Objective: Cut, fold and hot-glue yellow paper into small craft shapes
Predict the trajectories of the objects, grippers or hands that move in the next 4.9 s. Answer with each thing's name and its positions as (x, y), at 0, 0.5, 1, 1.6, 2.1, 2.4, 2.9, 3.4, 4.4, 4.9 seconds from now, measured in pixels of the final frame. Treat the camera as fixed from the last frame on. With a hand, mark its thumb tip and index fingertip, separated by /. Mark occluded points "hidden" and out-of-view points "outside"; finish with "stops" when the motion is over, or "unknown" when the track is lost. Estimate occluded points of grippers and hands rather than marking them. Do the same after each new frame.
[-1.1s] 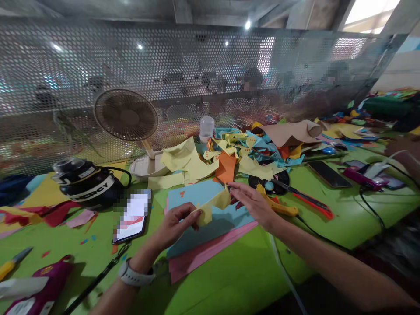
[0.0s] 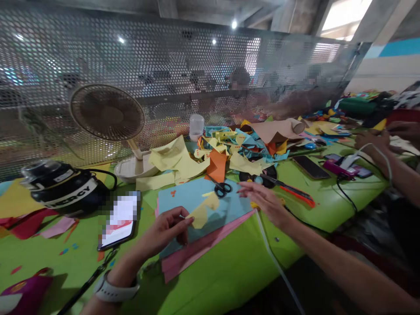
small yellow paper cutout: (203, 209) (195, 210) (193, 205) (193, 206) (195, 209) (195, 209) (195, 209) (198, 208) (196, 210) (197, 213)
yellow hot glue gun: (257, 203) (255, 193) (241, 190) (215, 210) (208, 232) (206, 234) (211, 231) (216, 226) (215, 225) (218, 220)
left hand: (194, 220)/(188, 228) (191, 234)/(182, 221) (187, 223)/(182, 220) (184, 225)/(181, 221) (182, 230)/(180, 224) (182, 231)/(181, 225) (183, 230)/(180, 225) (181, 231)/(183, 223) (181, 229)/(184, 224) (178, 225)/(182, 223)
right hand: (246, 194)/(237, 186) (265, 199)/(257, 187) (228, 205)/(227, 206) (206, 225)/(207, 221) (209, 228)/(205, 226) (210, 226)/(205, 224) (211, 228)/(207, 225) (214, 229)/(210, 224) (214, 232)/(212, 227) (215, 233)/(224, 230)

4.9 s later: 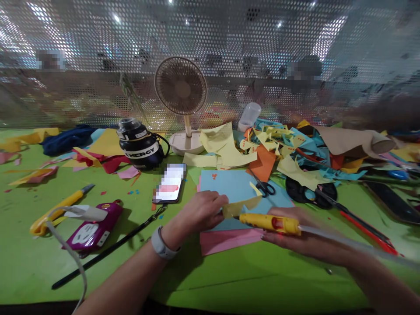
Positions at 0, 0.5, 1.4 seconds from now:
small yellow paper cutout: (241, 207) (228, 187) (199, 154)
yellow hot glue gun: (271, 224) (289, 221) (312, 218)
left hand: (221, 210)/(224, 209) (220, 202)/(219, 199) (209, 180)/(203, 178)

